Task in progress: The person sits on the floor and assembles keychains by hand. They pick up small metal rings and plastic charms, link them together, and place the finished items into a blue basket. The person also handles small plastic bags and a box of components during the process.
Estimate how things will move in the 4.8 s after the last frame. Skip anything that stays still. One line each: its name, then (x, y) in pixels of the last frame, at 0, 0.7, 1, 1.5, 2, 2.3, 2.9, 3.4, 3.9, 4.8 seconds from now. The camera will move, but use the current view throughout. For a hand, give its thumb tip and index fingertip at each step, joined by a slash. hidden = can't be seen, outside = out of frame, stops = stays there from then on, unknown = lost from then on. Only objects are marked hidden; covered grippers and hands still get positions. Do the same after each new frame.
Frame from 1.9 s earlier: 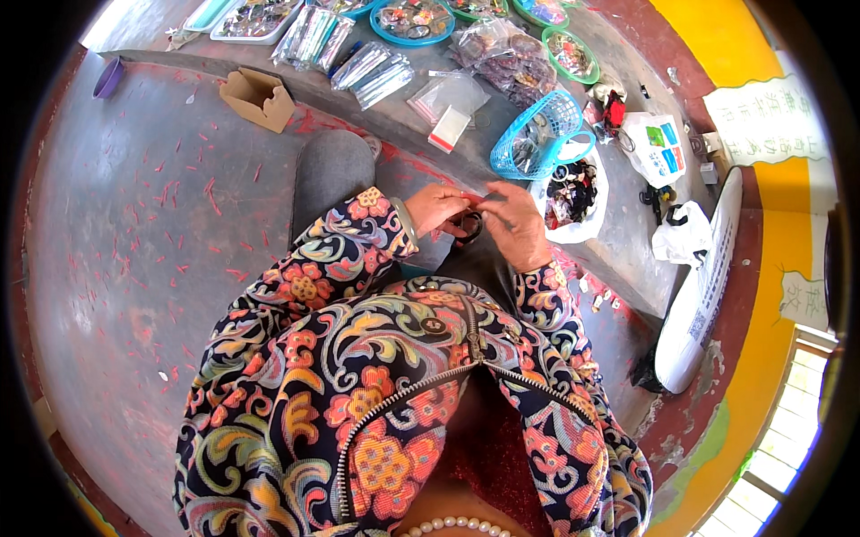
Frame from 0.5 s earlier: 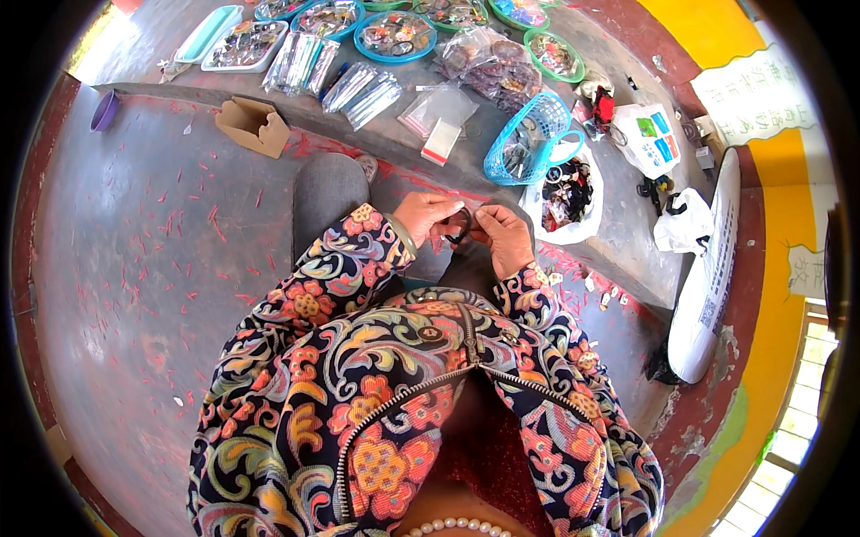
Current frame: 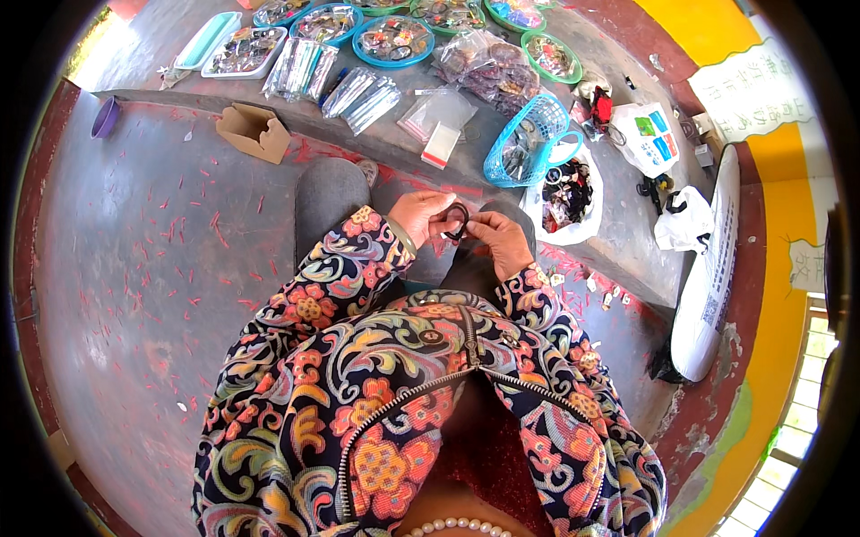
left hand: (448, 195)/(455, 202) (444, 195)/(454, 198) (446, 198)/(455, 200) (452, 205)/(462, 205) (459, 218)/(466, 219) (455, 226)/(459, 224) (455, 227)/(463, 222) (455, 212)/(460, 216) (456, 223)/(465, 216) (448, 203)/(459, 208)
right hand: (473, 223)/(470, 223) (460, 241)/(456, 242) (456, 252)/(452, 255) (473, 211)/(470, 202) (469, 215)/(468, 209) (467, 220)/(466, 216) (466, 218)/(468, 218) (469, 216)/(466, 210) (465, 217)/(466, 213) (584, 269)/(582, 269)

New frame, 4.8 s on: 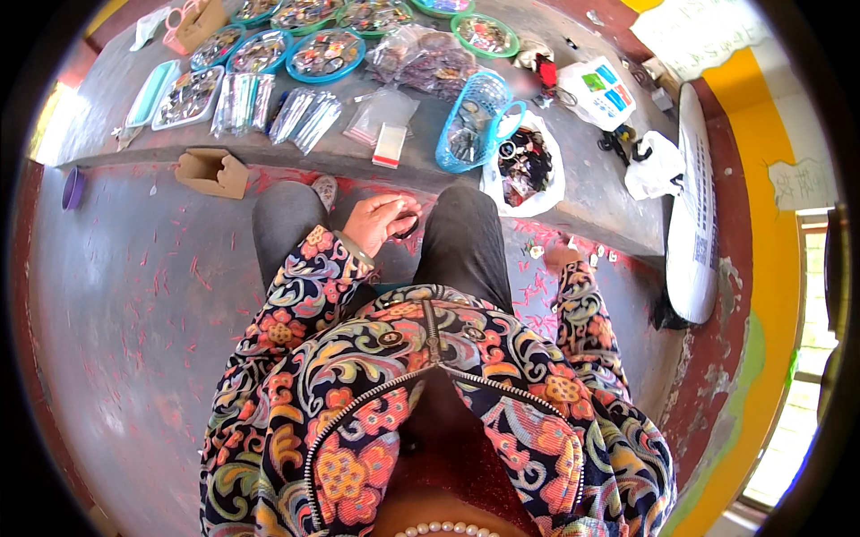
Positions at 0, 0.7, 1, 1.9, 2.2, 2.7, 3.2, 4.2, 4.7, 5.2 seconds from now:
dark hair tie in a small clear bag: (404, 224) (408, 223) (409, 227) (419, 230) (422, 232) (422, 231) (415, 225) (423, 237) (420, 237) (414, 233)
left hand: (397, 201)/(410, 203) (391, 197)/(406, 199) (393, 199)/(406, 197) (403, 206)/(414, 201) (402, 208)/(413, 203) (401, 196)/(413, 198) (406, 208)/(412, 210) (411, 211)/(419, 218) (412, 217)/(416, 224) (405, 212)/(417, 213)
right hand: (556, 236)/(554, 236) (478, 204)/(474, 196) (425, 208)/(425, 204) (433, 208)/(429, 201) (437, 210)/(433, 202) (438, 209)/(434, 207) (436, 203)/(430, 195) (437, 212)/(434, 198) (435, 214)/(428, 199) (430, 230)/(419, 214)

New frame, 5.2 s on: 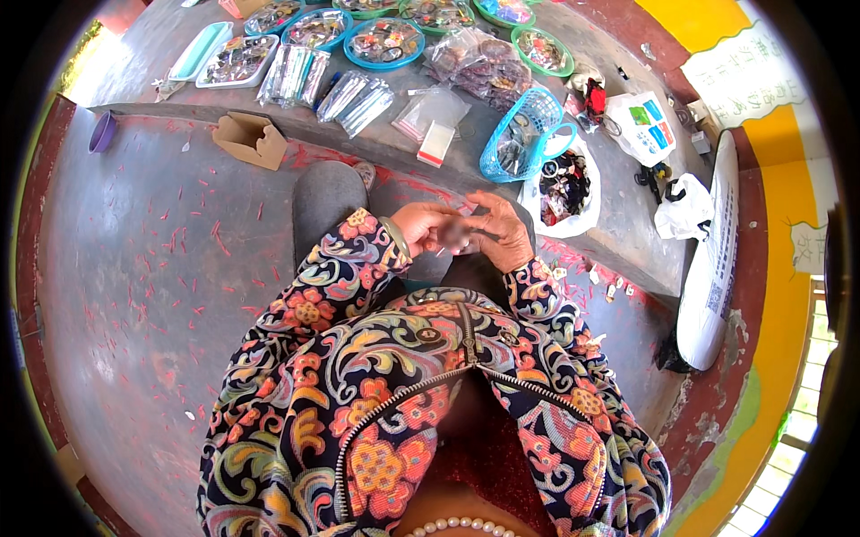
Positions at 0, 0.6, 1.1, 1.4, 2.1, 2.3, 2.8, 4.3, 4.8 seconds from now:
dark hair tie in a small clear bag: (456, 235) (458, 220) (465, 230) (465, 233) (464, 230) (463, 223) (471, 206) stops
right hand: (472, 235)/(466, 217) (476, 215)/(472, 215) (472, 216)/(471, 217) (469, 217)/(470, 220) (471, 218)/(469, 213) stops

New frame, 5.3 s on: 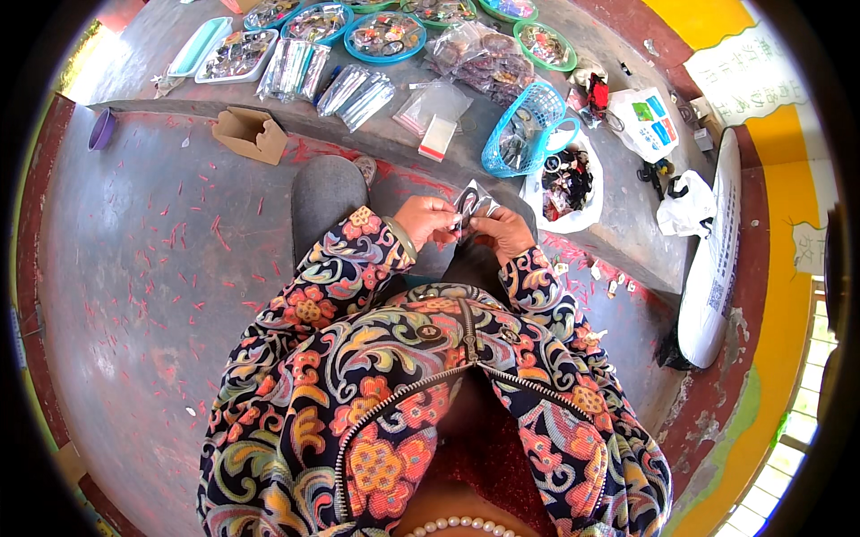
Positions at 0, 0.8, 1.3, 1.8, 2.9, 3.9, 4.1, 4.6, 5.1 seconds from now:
dark hair tie in a small clear bag: (468, 207) (468, 224) (464, 224) (471, 223) (469, 225) (471, 226) (469, 227) stops

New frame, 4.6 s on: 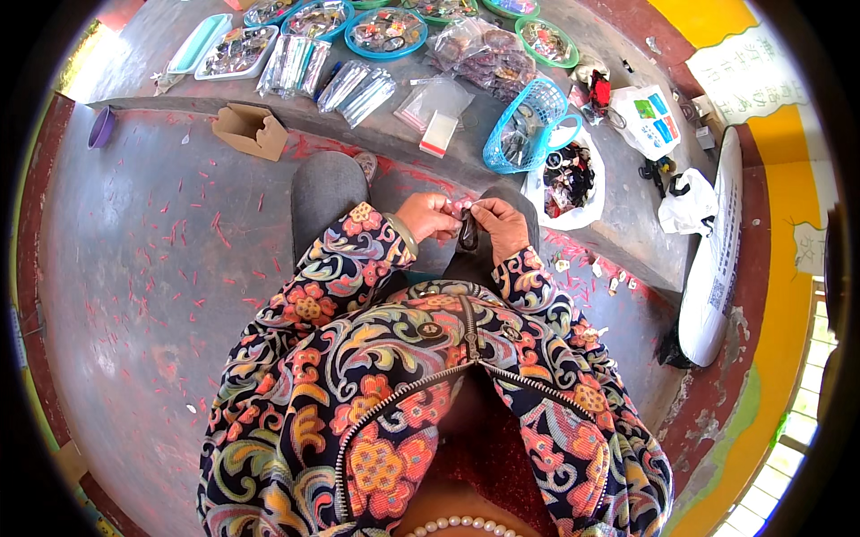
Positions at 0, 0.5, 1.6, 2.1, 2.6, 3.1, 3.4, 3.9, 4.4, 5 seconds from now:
dark hair tie in a small clear bag: (468, 228) (465, 227) (458, 217) (465, 227) (460, 223) (464, 222) (461, 219) (452, 214) (449, 213) (450, 222)
left hand: (458, 222)/(459, 218) (461, 207)/(463, 211) (452, 199)/(455, 198) (457, 206)/(465, 208) (452, 200)/(458, 203) (452, 201)/(457, 202) (457, 199)/(461, 198) (447, 196)/(448, 200) (445, 191)/(448, 191) (450, 198)/(451, 219)
right hand: (475, 207)/(472, 208) (474, 208)/(473, 207) (471, 210)/(469, 208) (483, 204)/(479, 204) (471, 211)/(470, 207) (474, 208)/(473, 204) (470, 214)/(467, 209) (459, 228)/(457, 224) (459, 230)/(458, 235) (467, 233)/(464, 217)

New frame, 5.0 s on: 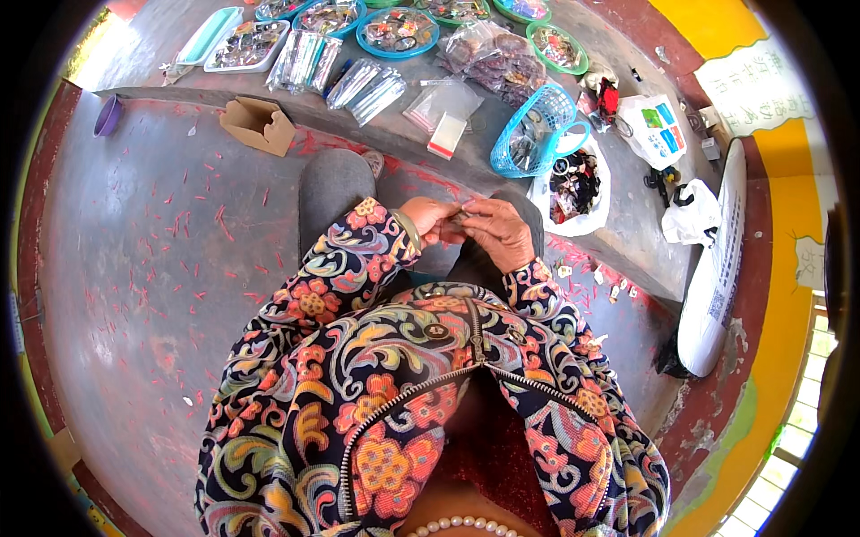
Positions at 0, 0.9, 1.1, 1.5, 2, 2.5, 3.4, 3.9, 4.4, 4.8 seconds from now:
dark hair tie in a small clear bag: (456, 223) (459, 231) (457, 232) (462, 213) (496, 188) (534, 121) hidden hidden hidden hidden
left hand: (456, 200)/(456, 220) (465, 201)/(467, 213) (462, 199)/(462, 211) (458, 202)/(458, 207) (445, 196)/(449, 202) (455, 209)/(459, 215) (462, 208)/(467, 214) stops
right hand: (473, 234)/(470, 219) (478, 209)/(474, 210) (481, 210)/(476, 213) (486, 207)/(481, 208) (503, 200)/(500, 205) (551, 136)/(547, 139) (465, 180)/(466, 175) (456, 148)/(468, 133) (459, 136)/(462, 128) (456, 136)/(463, 131)

